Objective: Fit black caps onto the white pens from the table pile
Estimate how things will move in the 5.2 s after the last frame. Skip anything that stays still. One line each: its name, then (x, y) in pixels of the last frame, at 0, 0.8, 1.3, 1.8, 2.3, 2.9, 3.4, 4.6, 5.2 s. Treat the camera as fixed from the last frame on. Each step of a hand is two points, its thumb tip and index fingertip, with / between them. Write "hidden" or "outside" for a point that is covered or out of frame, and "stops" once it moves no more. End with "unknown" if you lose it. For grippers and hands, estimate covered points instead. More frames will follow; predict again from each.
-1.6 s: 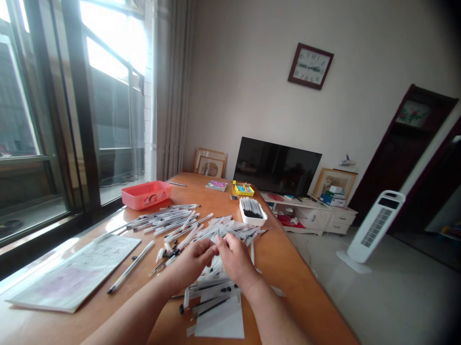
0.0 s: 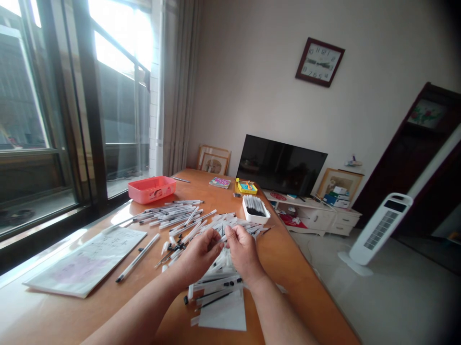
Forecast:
white pen: (220, 239) (217, 243) (200, 247) (209, 241) (222, 235) stops
left hand: (225, 243)/(218, 249) (227, 243)/(223, 253) (209, 229)/(209, 229) (211, 226)/(212, 223) (218, 230)/(219, 242) (215, 228)/(214, 245) (220, 231)/(216, 246) stops
right hand: (229, 227)/(231, 241) (242, 223)/(239, 237) (231, 231)/(229, 235) (208, 245)/(210, 255) (233, 225)/(231, 231) (230, 226)/(227, 229) (230, 227)/(226, 231) (231, 226)/(228, 232) (234, 225)/(231, 230)

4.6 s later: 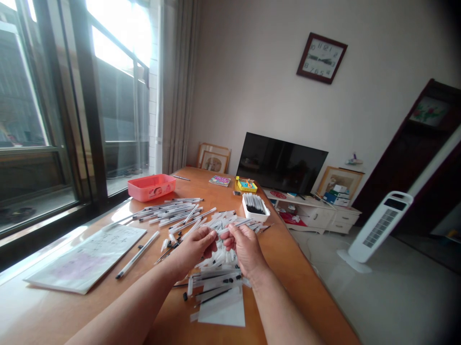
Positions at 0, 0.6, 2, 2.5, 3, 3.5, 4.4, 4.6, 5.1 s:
white pen: (220, 232) (222, 231) (151, 223) (154, 224) (138, 217) hidden hidden hidden hidden
white pen with black tip: (139, 254) (139, 254) hidden hidden hidden (135, 243) (192, 219) (217, 222) (232, 230)
left hand: (221, 231)/(216, 245) (219, 230)/(215, 244) (159, 228)/(161, 222) (162, 230)/(163, 224) (158, 216)/(156, 212) (154, 240)/(148, 243) (193, 217)/(193, 223) (215, 220)/(214, 220) (235, 234)/(228, 244)
right hand: (230, 224)/(227, 229) (233, 223)/(230, 228) (250, 229)/(245, 221) (246, 232)/(240, 224) (243, 229)/(239, 233) (243, 228)/(238, 233) (237, 227)/(234, 234) (234, 225)/(229, 230) (232, 223)/(233, 238)

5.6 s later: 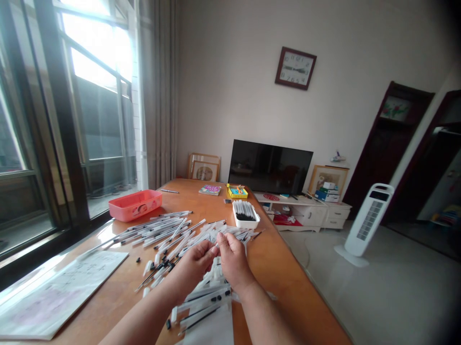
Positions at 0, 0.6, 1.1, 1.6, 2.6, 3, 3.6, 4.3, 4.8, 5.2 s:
white pen with black tip: (216, 245) (214, 249) (213, 247) (239, 231) (201, 248) (227, 236) stops
left hand: (220, 247)/(214, 261) (215, 246)/(210, 259) (217, 246)/(212, 259) (216, 252)/(217, 266) (202, 237)/(208, 235) (215, 245)/(214, 253) (213, 244)/(210, 258) (211, 243)/(210, 256) (209, 240)/(211, 259) (211, 243)/(210, 261)
right hand: (221, 234)/(219, 249) (221, 234)/(217, 250) (221, 234)/(217, 248) (241, 223)/(234, 234) (197, 254)/(199, 263) (223, 233)/(223, 241) stops

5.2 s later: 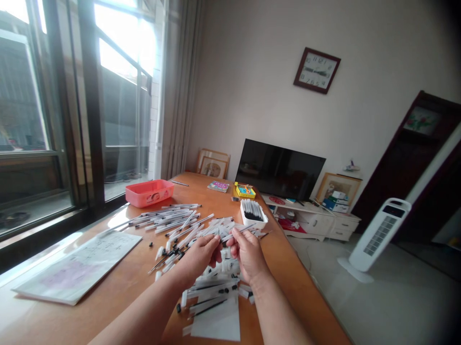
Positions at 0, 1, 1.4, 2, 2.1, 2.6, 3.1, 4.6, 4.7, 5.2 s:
white pen with black tip: (238, 231) (264, 227) (266, 228) (250, 239) (250, 238) (244, 241) (243, 242) (239, 233) (239, 233) (256, 228)
left hand: (224, 236)/(221, 253) (213, 241)/(211, 247) (207, 233)/(203, 241) (181, 234)/(181, 233) (183, 236)/(184, 236) (183, 237)/(184, 236) (179, 238)/(179, 241) (228, 246)/(224, 253) (229, 245)/(224, 253) (228, 248)/(226, 238)
right hand: (234, 228)/(232, 236) (256, 223)/(255, 233) (257, 226)/(256, 235) (241, 240)/(240, 234) (241, 240)/(238, 234) (236, 248)/(229, 239) (233, 244)/(229, 240) (241, 224)/(235, 233) (248, 222)/(242, 230) (259, 219)/(253, 226)

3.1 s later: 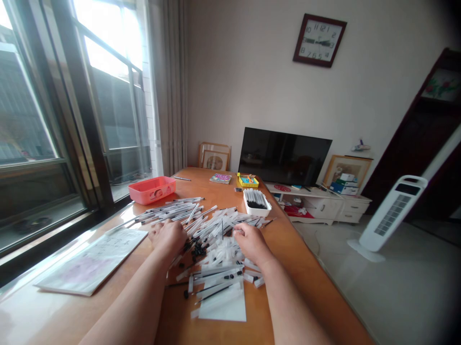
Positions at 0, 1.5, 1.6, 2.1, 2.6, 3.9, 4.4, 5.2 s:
white pen with black tip: (245, 230) (239, 222) (239, 222) (256, 216) (227, 223) stops
left hand: (182, 231)/(184, 234) (229, 235)/(225, 242) (229, 234)/(226, 242) (229, 237)/(228, 228) (222, 222)/(224, 216) (218, 220)/(216, 230) (217, 221)/(216, 234) (218, 221)/(218, 236)
right hand: (235, 233)/(232, 230) (240, 213)/(235, 222) (248, 211)/(242, 219) (259, 207)/(253, 214) (228, 224)/(225, 229) (242, 213)/(237, 223) stops

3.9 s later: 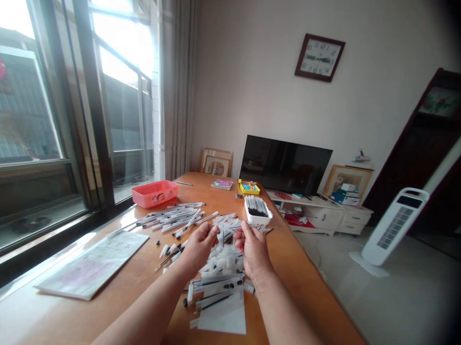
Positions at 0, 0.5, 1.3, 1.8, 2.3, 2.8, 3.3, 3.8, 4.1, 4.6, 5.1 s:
white pen with black tip: (230, 228) (230, 230) (232, 229) (232, 228) (232, 227) (233, 227) (205, 226) (184, 225) (188, 225) (181, 221) hidden
right hand: (244, 220)/(239, 230) (244, 222)/(239, 232) (245, 221)/(240, 231) (245, 221)/(240, 231) (247, 221)/(242, 230) (251, 219)/(246, 228) (261, 218)/(258, 230) (267, 219)/(263, 227) (245, 239)/(240, 228) (250, 232)/(244, 226) (251, 228)/(245, 224)

